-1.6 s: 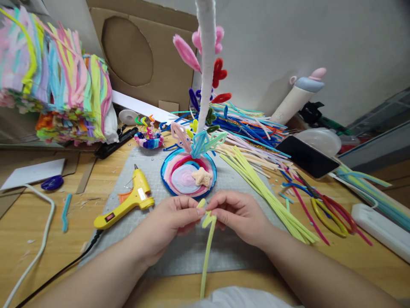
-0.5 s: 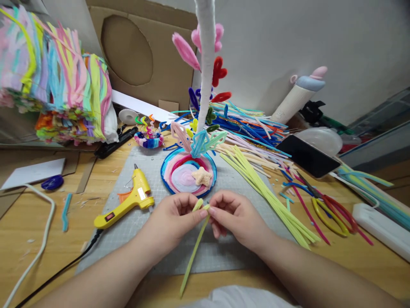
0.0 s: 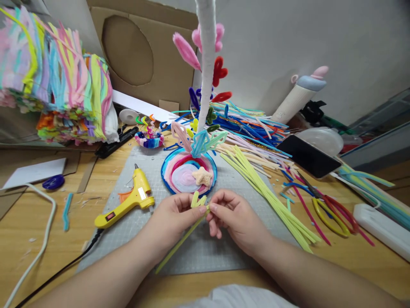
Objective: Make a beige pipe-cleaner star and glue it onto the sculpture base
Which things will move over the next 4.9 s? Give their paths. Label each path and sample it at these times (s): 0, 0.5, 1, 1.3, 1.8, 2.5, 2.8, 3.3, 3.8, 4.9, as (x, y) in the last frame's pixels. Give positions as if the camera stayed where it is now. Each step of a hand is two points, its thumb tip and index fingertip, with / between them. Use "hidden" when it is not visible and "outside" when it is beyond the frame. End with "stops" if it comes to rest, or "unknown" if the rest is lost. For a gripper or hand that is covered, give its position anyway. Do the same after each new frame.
light yellow-green pipe cleaner: (201, 216) (203, 215) (205, 221) (206, 220) (206, 204) (206, 192) (203, 202) (207, 205) (206, 212) (209, 212)
left hand: (215, 208)/(208, 216) (210, 208)/(211, 218) (212, 214)/(214, 223) (213, 216)/(215, 224) (211, 214)/(209, 218) (203, 207)/(202, 209) (209, 205)/(202, 203) (205, 209)/(209, 206) (206, 213)/(212, 214) (199, 218)/(202, 224)
right hand: (208, 204)/(212, 208) (212, 205)/(210, 201) (212, 211)/(211, 211) (213, 212)/(213, 212) (215, 203)/(215, 202) (214, 196)/(216, 203) (206, 209)/(211, 216) (210, 205)/(211, 213) (212, 209)/(212, 218) (208, 214)/(210, 226)

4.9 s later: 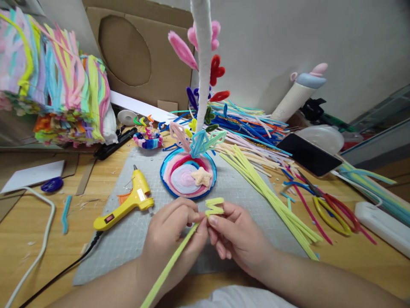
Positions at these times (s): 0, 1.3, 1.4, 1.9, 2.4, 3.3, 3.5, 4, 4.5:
light yellow-green pipe cleaner: (209, 213) (212, 204) (212, 204) (210, 205) (211, 209) (217, 202) (217, 202) (209, 202) (208, 205)
left hand: (199, 219)/(202, 225) (214, 209)/(206, 211) (214, 206)/(206, 206) (210, 208)/(203, 207) (212, 210)/(204, 210) (206, 214)/(219, 203) (207, 213)/(214, 208) (213, 208)/(203, 215) (205, 204)/(200, 206)
right hand: (208, 215)/(210, 227) (210, 202)/(210, 211) (210, 203)/(208, 210) (207, 208)/(205, 215) (208, 210)/(210, 223) (211, 204)/(210, 216) (209, 205)/(208, 217) (203, 213)/(202, 221) (207, 207)/(204, 220)

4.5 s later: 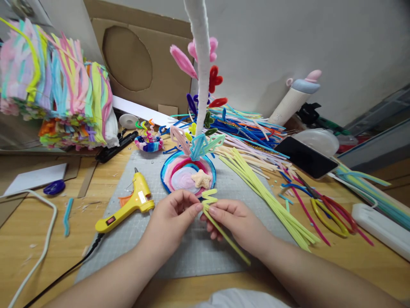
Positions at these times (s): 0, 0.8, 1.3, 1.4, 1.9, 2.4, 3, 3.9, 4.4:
light yellow-green pipe cleaner: (208, 207) (210, 207) (209, 208) (210, 208) (212, 209) (211, 209) (210, 209) (211, 202) (199, 205)
left hand: (205, 205)/(200, 207) (204, 211)/(205, 212) (206, 213)/(205, 216) (205, 212)/(205, 213) (206, 217)/(209, 220) (205, 214)/(209, 216) (201, 215)/(207, 221) (199, 209)/(202, 212) (206, 208)/(199, 214)
right hand: (207, 208)/(203, 221) (208, 206)/(212, 214) (208, 207)/(214, 217) (208, 207)/(213, 217) (209, 206)/(211, 215) (209, 207)/(210, 216) (209, 208)/(210, 218) (210, 204)/(207, 209) (212, 216)/(205, 215)

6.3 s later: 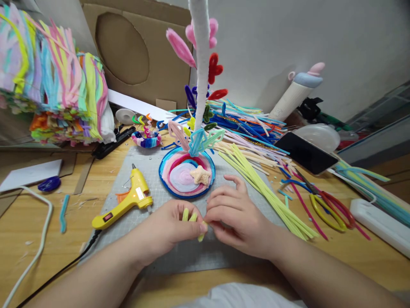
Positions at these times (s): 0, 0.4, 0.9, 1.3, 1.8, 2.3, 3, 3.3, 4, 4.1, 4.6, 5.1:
light yellow-green pipe cleaner: (194, 220) (194, 218) (195, 218) (197, 206) (199, 204) (198, 203) (204, 208) (203, 210) (201, 207) (201, 208) (203, 211) (204, 214)
left hand: (214, 228)/(202, 233) (213, 223)/(200, 230) (214, 222)/(203, 227) (205, 209)/(198, 215) (203, 203)/(198, 210) (202, 199)/(198, 207) (209, 210)/(204, 215) (212, 210)/(203, 212) (210, 211)/(207, 217) (211, 212)/(203, 221) (212, 215)/(194, 226) (214, 219)/(196, 229)
right hand: (211, 221)/(208, 224) (213, 219)/(207, 222) (213, 217)/(209, 223) (217, 210)/(209, 207) (217, 220)/(201, 208) (219, 219)/(196, 209) (210, 211)/(209, 208) (206, 214)/(207, 208) (210, 211)/(211, 211) (210, 213)/(208, 214) (214, 215)/(210, 217) (217, 216)/(213, 222)

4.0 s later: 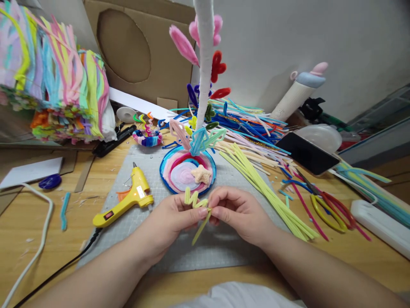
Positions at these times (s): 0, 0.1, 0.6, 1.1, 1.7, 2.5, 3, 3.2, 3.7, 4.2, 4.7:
light yellow-green pipe cleaner: (202, 206) (203, 207) (204, 210) (205, 213) (205, 223) (202, 209) (203, 209) (203, 209) (203, 211) stops
left hand: (212, 210)/(209, 216) (212, 211)/(204, 220) (213, 214)/(196, 225) (216, 218)/(197, 227) (213, 208)/(205, 218) (207, 203)/(201, 209) (208, 203)/(201, 209) (208, 203)/(201, 209) (209, 206)/(202, 212) (210, 206)/(205, 214) (211, 208)/(203, 213)
right hand: (211, 210)/(212, 210) (211, 212)/(210, 212) (215, 214)/(212, 216) (219, 215)/(214, 221) (214, 214)/(212, 219) (208, 221)/(206, 211) (209, 215)/(209, 213) (210, 215)/(209, 212) (210, 215)/(209, 214) (211, 216)/(210, 216) (208, 216)/(208, 219)

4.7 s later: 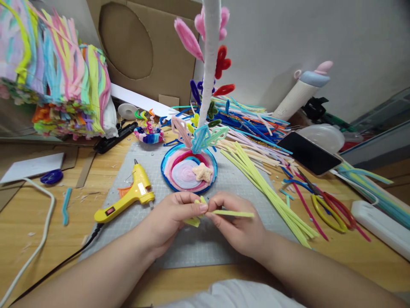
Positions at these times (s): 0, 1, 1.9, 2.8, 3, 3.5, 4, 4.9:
light yellow-green pipe cleaner: (205, 210) (206, 216) (209, 194) (208, 192) (207, 194) (212, 196) (213, 198) (216, 194)
left hand: (213, 206)/(205, 211) (215, 223)/(207, 227) (214, 215)/(214, 207) (211, 201)/(203, 202) (212, 202)/(203, 204) (212, 203)/(205, 205) (210, 201)/(203, 204) (203, 201)/(212, 193)
right hand: (209, 214)/(209, 216) (209, 227)/(209, 214) (217, 197)/(218, 195) (210, 204)/(216, 203) (215, 201)/(214, 204) (210, 203)/(213, 212) (207, 207)/(206, 214) (212, 202)/(210, 208)

